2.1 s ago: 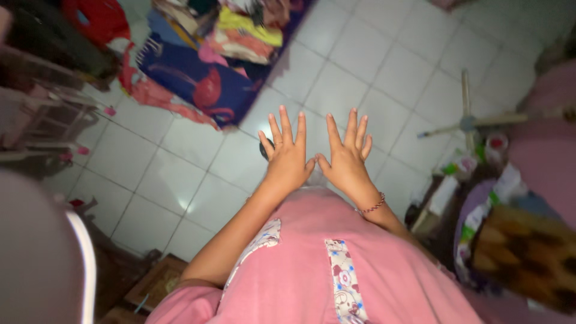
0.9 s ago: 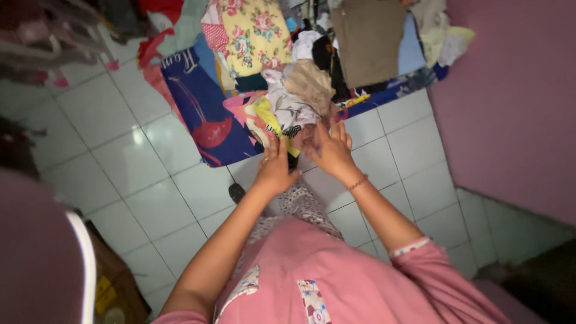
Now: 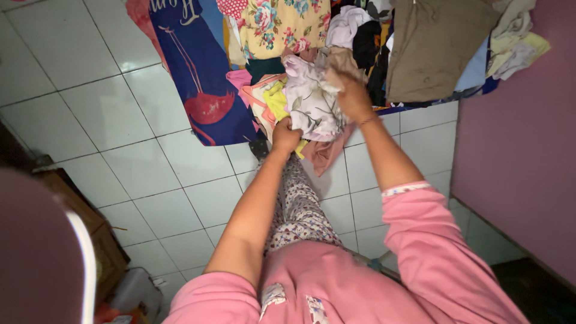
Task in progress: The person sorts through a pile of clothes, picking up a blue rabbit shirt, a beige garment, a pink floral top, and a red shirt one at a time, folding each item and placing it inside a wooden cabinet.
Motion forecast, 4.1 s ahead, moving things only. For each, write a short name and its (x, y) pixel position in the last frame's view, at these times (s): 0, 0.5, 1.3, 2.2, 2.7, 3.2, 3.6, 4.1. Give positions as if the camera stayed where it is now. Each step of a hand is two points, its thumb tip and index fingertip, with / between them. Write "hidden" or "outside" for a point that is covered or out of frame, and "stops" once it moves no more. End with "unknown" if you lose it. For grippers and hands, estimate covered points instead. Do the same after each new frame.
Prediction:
beige folded garment: (343, 68) (345, 79) (334, 74) (324, 71) (333, 72) (342, 82) (340, 87) (369, 65)
white floral garment: (311, 101) (314, 109) (300, 104) (289, 95) (302, 93) (312, 92) (303, 79) (307, 51)
left hand: (304, 132)/(300, 124) (307, 138)/(311, 126) (289, 126)/(289, 119) (278, 119)/(281, 109) (302, 117)/(299, 111) (317, 112)/(321, 107) (316, 105)/(311, 100) (328, 82)/(331, 73)
right hand: (341, 90)/(335, 69) (344, 110)/(336, 91) (315, 104)/(314, 84) (307, 89)/(308, 74) (328, 91)/(327, 80) (342, 117)/(338, 101) (334, 125)/(333, 111) (307, 120)/(311, 111)

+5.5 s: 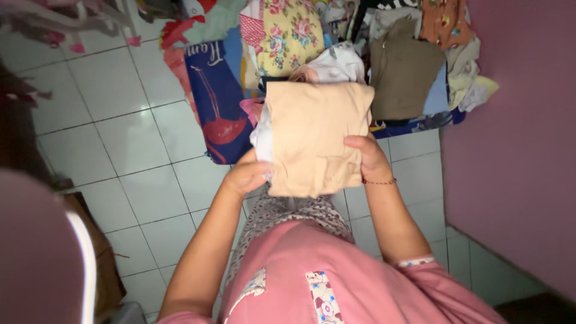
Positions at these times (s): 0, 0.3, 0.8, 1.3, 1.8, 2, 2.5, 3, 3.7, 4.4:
beige folded garment: (317, 138) (281, 180) (259, 211) (323, 264) outside outside (329, 298) (325, 302) outside outside
white floral garment: (328, 68) (283, 105) (232, 139) (276, 181) (331, 269) (344, 252) (284, 272) (260, 276) outside outside
left hand: (278, 165)/(285, 133) (242, 173)/(282, 143) (180, 181)/(238, 147) (234, 213)/(285, 178) (264, 248)/(311, 211) (268, 254)/(310, 210) outside/(288, 252) (281, 322)/(287, 268) outside outside
right hand: (353, 136)/(339, 109) (315, 183)/(307, 144) (282, 259)/(275, 240) (327, 280)/(322, 241) outside outside (359, 299)/(354, 268) (308, 271)/(312, 256) outside/(239, 307) outside

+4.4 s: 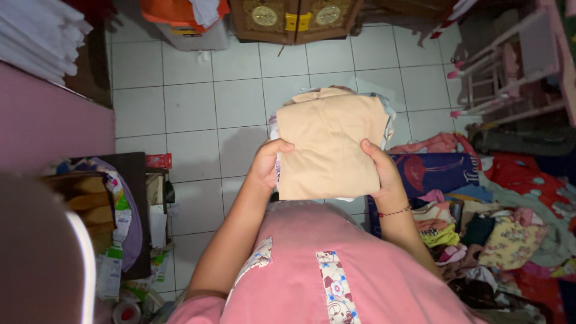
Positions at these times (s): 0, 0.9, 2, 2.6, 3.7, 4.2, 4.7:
beige folded garment: (329, 147) (373, 48) outside outside outside outside hidden
white floral garment: (315, 93) (322, 20) outside outside outside outside outside
left hand: (290, 147)/(307, 137) (335, 40)/(350, 37) outside outside unknown
right hand: (365, 144)/(351, 135) (406, 43)/(388, 48) outside outside outside outside unknown

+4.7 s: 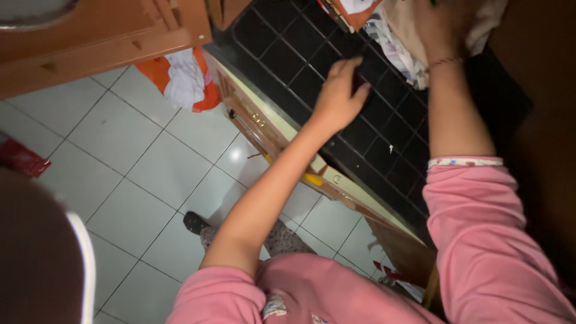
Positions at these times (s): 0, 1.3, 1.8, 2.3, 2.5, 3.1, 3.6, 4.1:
left hand: (367, 82)/(357, 52) (183, 301)/(95, 303) outside outside outside outside outside outside

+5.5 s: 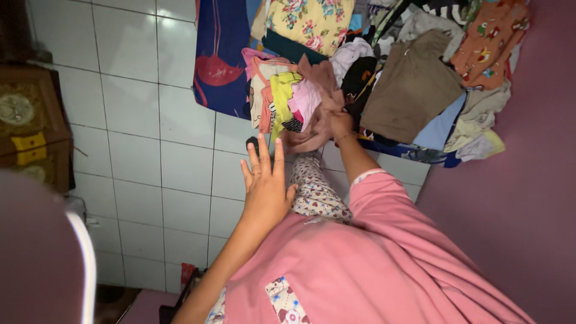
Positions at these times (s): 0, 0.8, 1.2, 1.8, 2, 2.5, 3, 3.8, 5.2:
dusty pink ruffled top: (324, 106) (277, 131) (237, 151) (233, 98) (221, 90) (266, 92) (212, 98) (213, 43) (313, 125)
left hand: (296, 187)/(275, 139) (222, 155)/(193, 105) (104, 142)/(107, 111) (94, 123)/(94, 111) (66, 124)/(63, 106) (177, 177)/(168, 155) outside outside unknown
right hand: (323, 109)/(325, 113) (275, 163)/(264, 152) (206, 204)/(184, 174) (217, 138)/(211, 131) (196, 142)/(198, 137) (220, 143)/(244, 154) (221, 181)/(224, 147) (232, 168)/(209, 158) (422, 136)/(397, 120)

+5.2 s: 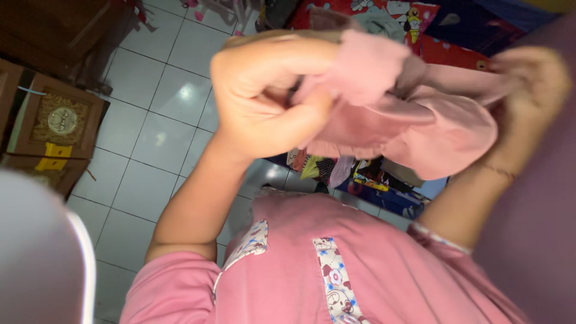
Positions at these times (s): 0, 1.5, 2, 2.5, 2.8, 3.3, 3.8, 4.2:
dusty pink ruffled top: (400, 112) (349, 117) (312, 163) (312, 166) (318, 148) (310, 140) (319, 113) (267, 142)
left hand: (328, 79)/(344, 57) (343, 82)/(390, 48) (328, 116)/(363, 70) (250, 135)/(295, 142) (282, 179)/(298, 161) (292, 153)/(302, 146) (254, 98)/(249, 85) (259, 114)/(286, 105)
right hand: (482, 99)/(470, 89) (377, 86)/(367, 75) (334, 141)/(321, 135) (325, 156)/(310, 154) (338, 124)/(325, 122) (360, 113)/(352, 76) (335, 102)/(337, 103) (283, 203)/(279, 194)

